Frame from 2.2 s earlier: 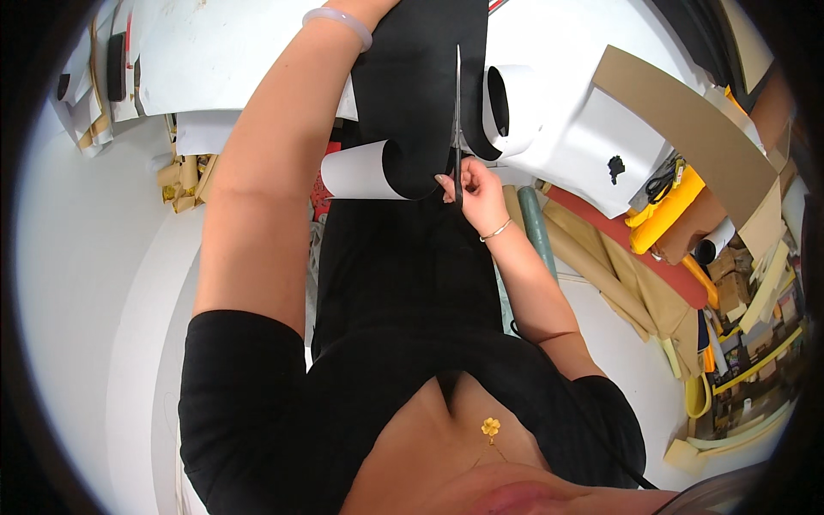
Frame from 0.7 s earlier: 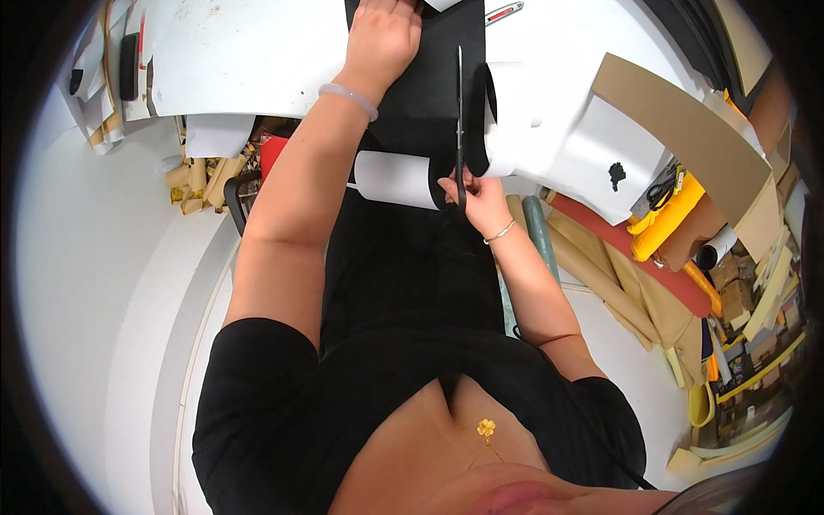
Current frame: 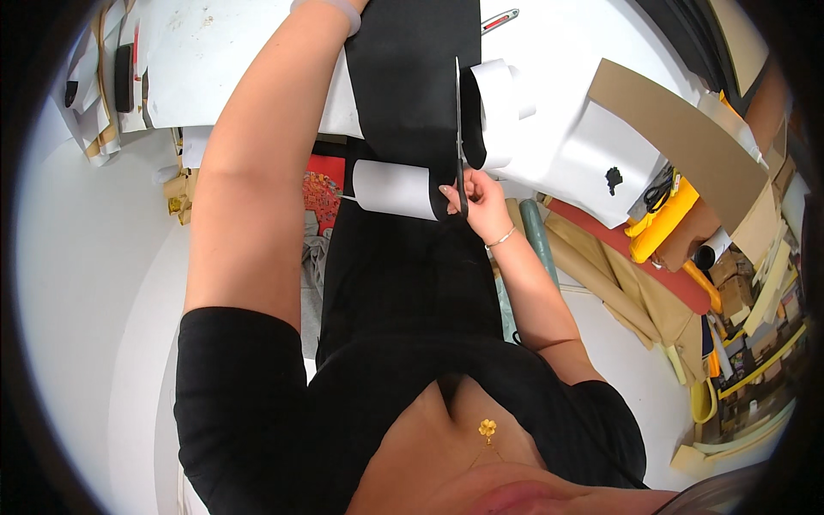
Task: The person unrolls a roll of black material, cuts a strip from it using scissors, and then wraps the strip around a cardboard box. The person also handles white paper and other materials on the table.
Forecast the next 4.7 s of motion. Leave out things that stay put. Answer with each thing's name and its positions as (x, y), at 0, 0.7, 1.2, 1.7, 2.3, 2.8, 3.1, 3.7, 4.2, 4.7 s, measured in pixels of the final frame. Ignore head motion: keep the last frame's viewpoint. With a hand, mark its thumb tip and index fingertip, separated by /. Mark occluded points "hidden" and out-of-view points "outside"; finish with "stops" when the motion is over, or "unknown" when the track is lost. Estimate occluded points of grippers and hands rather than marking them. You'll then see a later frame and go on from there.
black-handled scissors: (460, 148) (463, 134) (461, 125) (461, 121) (460, 126) (460, 132) (461, 137) (458, 134) (462, 134) (459, 127)
wide black sheet with white backing: (409, 97) (405, 91) (406, 86) (409, 80) (410, 80) (410, 88) (412, 93) (415, 90) (408, 79) hidden
long curled black-and-white strip: (497, 109) (530, 92) (529, 99) (530, 100) (530, 100) (537, 110) stops
left hand: outside outside outside outside outside (432, 4)/outside (432, 11)/outside (415, 31)/(396, 9) outside unknown
right hand: (441, 190)/(457, 192) (442, 176)/(461, 178) (440, 168)/(460, 171) (439, 163)/(458, 169) (441, 167)/(463, 174) (438, 178)/(459, 180) (440, 183)/(460, 187) (438, 180)/(456, 185) (439, 180)/(463, 185) (435, 173)/(455, 175)

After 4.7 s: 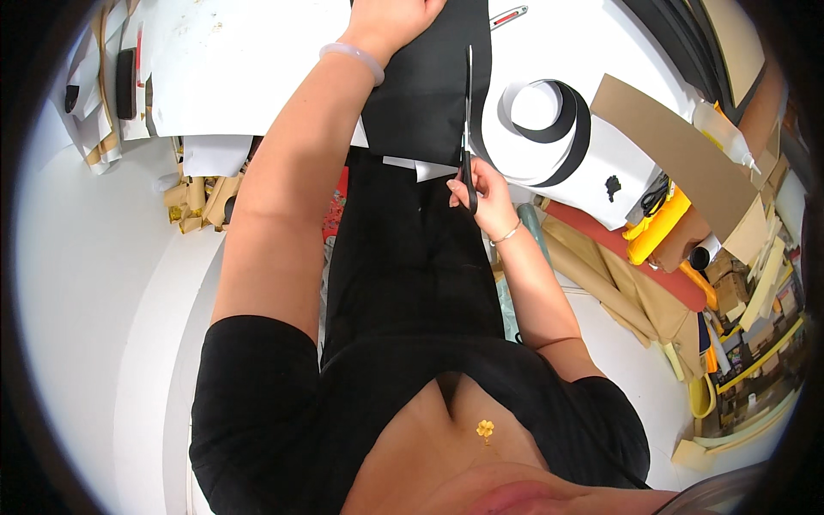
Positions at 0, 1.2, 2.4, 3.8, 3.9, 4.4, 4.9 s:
black-handled scissors: (467, 139) (463, 136) (464, 117) (444, 112) (444, 112) (436, 94) (436, 77)
wide black sheet with white backing: hidden (423, 95) (427, 93) (398, 89) (397, 90) stops
right hand: (445, 184)/(463, 186) (444, 180)/(467, 185) (442, 159)/(466, 166) (432, 164)/(462, 166) (432, 163)/(461, 165) (421, 146)/(451, 147) (421, 125)/(452, 128)

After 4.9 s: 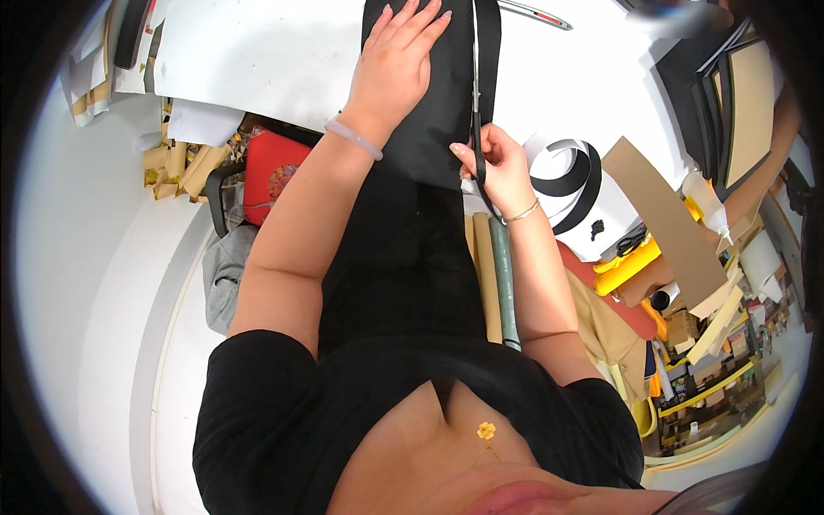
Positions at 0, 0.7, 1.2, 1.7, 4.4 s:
black-handled scissors: (476, 103) (477, 81) (474, 68) (476, 56) (587, 108)
wide black sheet with white backing: (435, 106) (431, 101) (424, 97) (414, 90) outside
left hand: (420, 48)/(446, 12) (419, 47)/(443, 10) (438, 37)/outside (437, 51)/outside (393, 151)/(438, 107)
right hand: (451, 148)/(478, 156) (454, 130)/(481, 139) (449, 112)/(484, 125) (442, 94)/(481, 112) (584, 189)/(594, 183)

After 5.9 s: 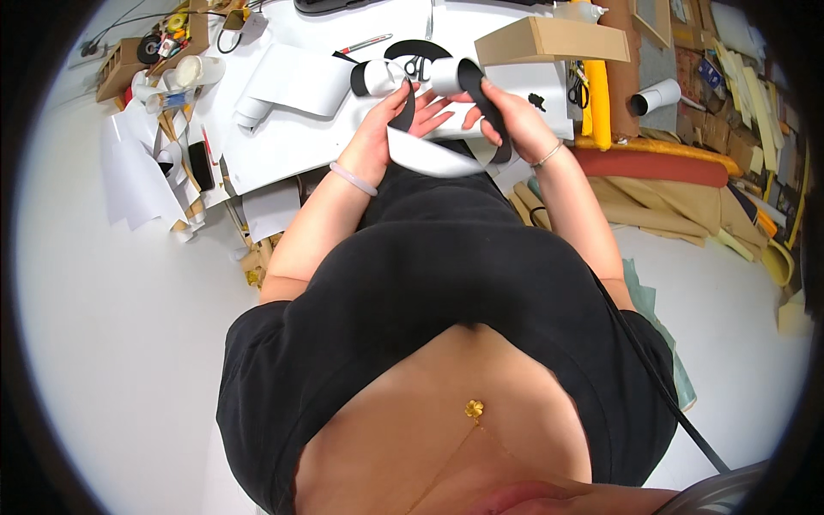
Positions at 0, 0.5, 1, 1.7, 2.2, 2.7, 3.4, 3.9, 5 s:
long curled black-and-white strip: (431, 122) (414, 92) (393, 124) (368, 139) (281, 189) (120, 174) (142, 134) stops
large white paper sheets: (134, 170) (134, 170) (134, 170) (134, 170) (134, 170) (134, 170) (160, 173) (159, 160) (63, 226)
left hand: (406, 84)/(422, 86) (422, 94)/(423, 84) (414, 155)/(404, 155) (387, 224)/(380, 206) (238, 233)/(227, 219) (101, 199)/(99, 191) (156, 200)/(161, 208) (158, 197)/(163, 198) (83, 266)/(76, 265)
right hand: (484, 86)/(460, 103) (470, 123)/(474, 76) (436, 111)/(419, 100) (385, 186)/(361, 155) (347, 168)/(315, 143) (317, 102)/(313, 91) (259, 125)/(264, 120) (264, 126)/(267, 123) (266, 129)/(270, 121)

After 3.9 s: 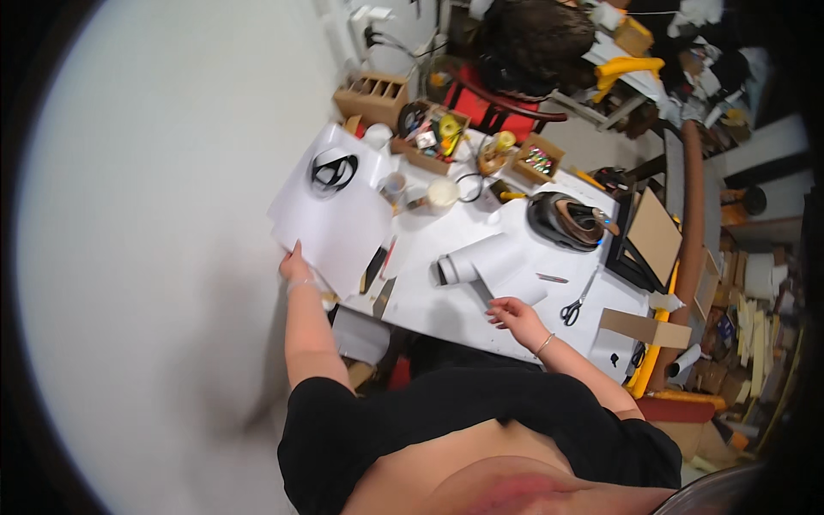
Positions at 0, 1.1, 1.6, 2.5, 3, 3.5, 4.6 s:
large white paper sheets: (331, 212) (326, 204) (464, 237) (489, 282) (470, 295) (456, 291) (434, 270)
left hand: (301, 238)/(300, 242) (277, 262)/(268, 249) (411, 289)/(411, 284) (382, 277)/(347, 269) (412, 303)/(409, 269) (365, 278)/(374, 282) (309, 305)/(342, 287)
right hand: (497, 308)/(492, 303) (510, 319)/(507, 310) (522, 302)/(512, 289) (513, 301)/(519, 290) (518, 301)/(497, 295) (514, 225)/(512, 224) (503, 259)/(505, 255)

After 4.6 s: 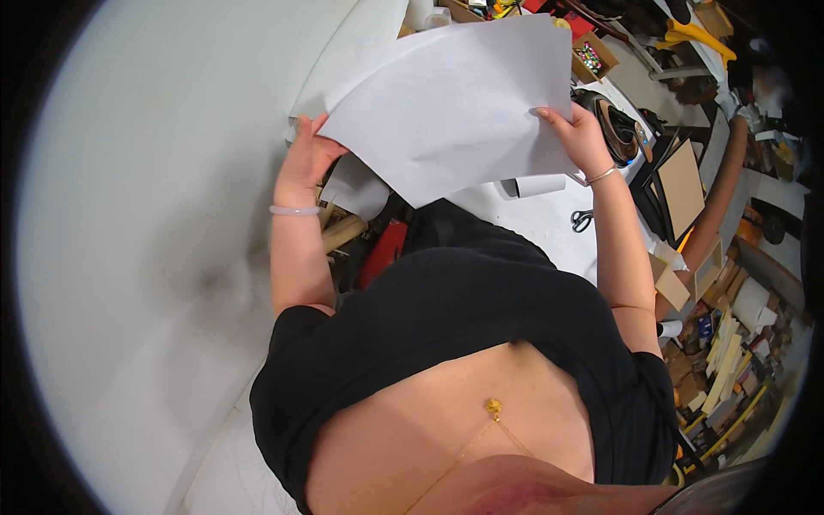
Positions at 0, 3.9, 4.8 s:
long curled black-and-white strip: hidden (393, 57) (414, 19)
coiled black-and-white strip: (412, 104) (412, 104) (448, 130)
large white paper sheets: (457, 109) (363, 57) (363, 57)
left hand: (309, 114)/(350, 108) (380, 61)/(384, 60) (409, 128)/(413, 126)
right hand: (539, 112)/(540, 114) (736, 414)/(753, 386) (716, 377)/(728, 345)

